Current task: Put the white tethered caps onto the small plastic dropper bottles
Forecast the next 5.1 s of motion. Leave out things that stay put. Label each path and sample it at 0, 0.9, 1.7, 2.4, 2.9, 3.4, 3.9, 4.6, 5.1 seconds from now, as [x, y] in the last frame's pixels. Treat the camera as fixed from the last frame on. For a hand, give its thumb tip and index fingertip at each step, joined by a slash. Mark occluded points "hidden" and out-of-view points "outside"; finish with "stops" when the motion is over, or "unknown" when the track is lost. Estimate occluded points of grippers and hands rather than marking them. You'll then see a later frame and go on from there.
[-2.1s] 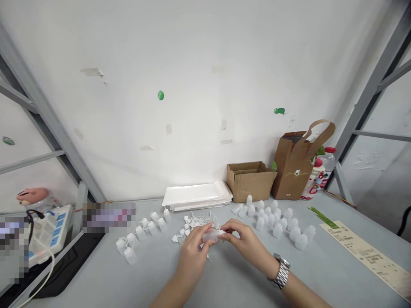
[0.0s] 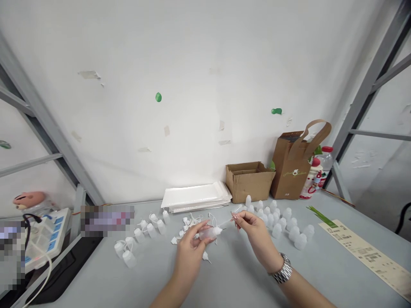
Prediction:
small translucent dropper bottle: [207, 234] [207, 233] [208, 236] [186, 211] [173, 219] stops
white pointed bottle cap: [218, 230] [217, 231] [218, 234] [187, 203] [172, 212] stops
small translucent dropper bottle: [242, 212] [242, 212] [242, 212] hidden hidden hidden hidden [220, 231] [215, 225]
left hand: [209, 235]/[207, 222] [209, 236]/[208, 222] [210, 240]/[210, 227] [220, 255]/[225, 249] [225, 262]/[226, 264] [222, 258]/[226, 242] [195, 233]/[201, 227] [209, 234]/[215, 234] [203, 223]/[201, 224]
right hand: [232, 214]/[238, 227] [226, 221]/[234, 235] [224, 224]/[230, 237] [187, 197]/[192, 204] [167, 210]/[172, 212] [234, 207]/[231, 211] [244, 215]/[237, 221] [224, 222]/[225, 226] [222, 223]/[223, 223]

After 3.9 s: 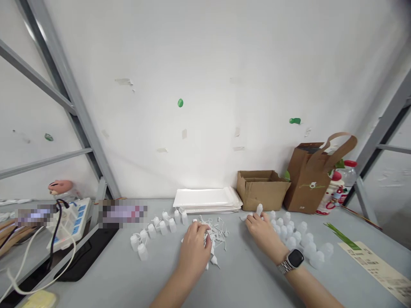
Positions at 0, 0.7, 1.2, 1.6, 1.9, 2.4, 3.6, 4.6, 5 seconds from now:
small translucent dropper bottle: hidden [232, 237] [227, 230] [227, 230] [225, 232] [225, 238] [227, 243] [224, 244] [224, 246]
thin white cap tether: hidden hidden [216, 228] [216, 230] [215, 234] [220, 225] [221, 222] [221, 223] [213, 219]
left hand: [205, 235]/[212, 230] [219, 239]/[225, 239] [215, 226]/[212, 227] [216, 227]/[216, 223] [217, 227]/[217, 225] [217, 226]/[220, 226] [221, 235]/[228, 229] [217, 235]/[222, 229] [218, 234]/[222, 231]
right hand: [255, 223]/[248, 228] [237, 228]/[236, 232] [235, 228]/[234, 229] [234, 227]/[234, 231] [234, 229]/[234, 235] [226, 239]/[225, 242] [223, 246]/[227, 251] [224, 248]/[227, 256] [226, 248]/[227, 258]

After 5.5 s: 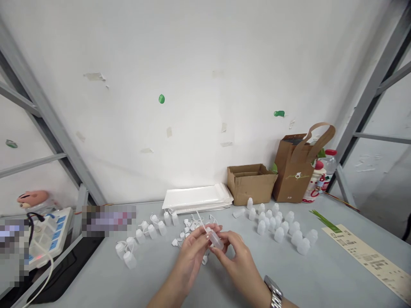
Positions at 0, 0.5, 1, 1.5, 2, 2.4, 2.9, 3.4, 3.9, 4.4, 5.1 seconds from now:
small translucent dropper bottle: [216, 240] [216, 241] [218, 240] [215, 239] [195, 232] [202, 235] [215, 240] [214, 245] [216, 245] [214, 243] [213, 242]
thin white cap tether: [201, 221] [202, 226] [205, 219] [204, 217] [195, 212] [212, 234] [225, 256] [219, 259] [216, 262] [215, 258] [214, 227]
white pointed bottle cap: hidden hidden hidden [204, 259] [204, 262] [222, 228] [223, 235] [222, 241] [223, 242] [222, 238] [220, 237]
left hand: [210, 231]/[216, 227] [208, 235]/[216, 225] [210, 241]/[218, 224] [212, 232]/[214, 223] [199, 222]/[197, 216] [205, 229]/[208, 223] [210, 252]/[227, 248] [210, 255]/[227, 253] [206, 257]/[227, 259] [205, 251]/[223, 253] [208, 246]/[213, 222]
right hand: [213, 247]/[215, 243] [220, 245]/[216, 246] [216, 245]/[218, 248] [213, 244]/[211, 244] [207, 263]/[202, 263] [222, 230]/[220, 230] [223, 232]/[222, 233] [225, 239]/[223, 243] [225, 239]/[224, 244] [222, 238]/[222, 240] [222, 234]/[222, 241]

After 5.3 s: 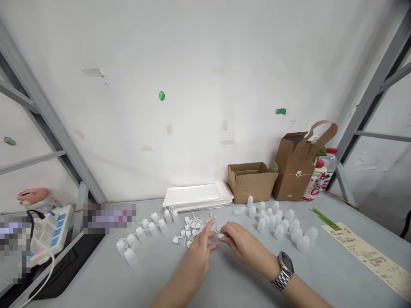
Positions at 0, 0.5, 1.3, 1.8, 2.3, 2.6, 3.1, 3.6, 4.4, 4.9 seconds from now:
small translucent dropper bottle: [213, 240] [208, 234] [210, 235] [212, 236] [212, 236] [212, 238] [212, 238] [213, 240] [147, 244] [144, 244]
thin white cap tether: [216, 225] [222, 226] [225, 230] [225, 234] [225, 235] [225, 236] [225, 235] [225, 238] hidden hidden
white pointed bottle cap: [220, 236] [215, 228] [218, 230] [219, 231] [219, 232] [219, 234] [219, 234] [220, 235] [148, 234] [143, 236]
left hand: [209, 245]/[214, 221] [206, 237]/[215, 223] [210, 240]/[218, 226] [212, 241]/[220, 226] [211, 241]/[220, 227] [212, 242]/[221, 229] [212, 243]/[220, 229] [212, 244]/[221, 230] [225, 262]/[228, 228] [226, 258]/[228, 231]
right hand: [223, 235]/[222, 241] [227, 218]/[227, 229] [230, 217]/[231, 228] [227, 219]/[229, 231] [226, 219]/[230, 232] [226, 221]/[230, 234] [227, 221]/[228, 233] [226, 225]/[228, 239] [141, 229]/[149, 231] [141, 231]/[148, 230]

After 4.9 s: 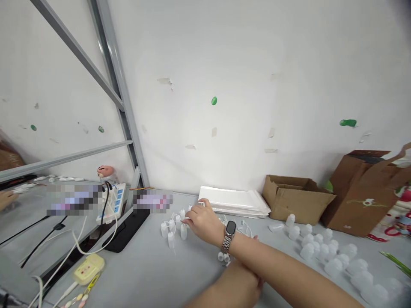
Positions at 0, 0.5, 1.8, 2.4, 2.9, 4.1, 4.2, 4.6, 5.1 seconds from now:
small translucent dropper bottle: [276, 228] [274, 227] [256, 237] [253, 242] [256, 241] [254, 247] [255, 247] [256, 249] [257, 249]
thin white cap tether: hidden hidden [241, 232] [245, 229] [252, 229] [250, 228] [244, 228] [243, 227] [246, 229]
left hand: [265, 274]/[268, 245] [238, 240]/[244, 229] [239, 229]/[238, 226] [243, 229]/[241, 228] [249, 235]/[252, 228] [253, 239]/[259, 233] [253, 242]/[260, 236] [251, 235]/[254, 229] [251, 239]/[259, 233]
right hand: [184, 219]/[188, 221] [283, 226]/[273, 223] [262, 239]/[260, 237] [259, 244]/[255, 245] [258, 243]/[257, 244] [258, 253]/[259, 259] [257, 253]/[259, 260] [252, 254]/[257, 261] [256, 254]/[257, 262]

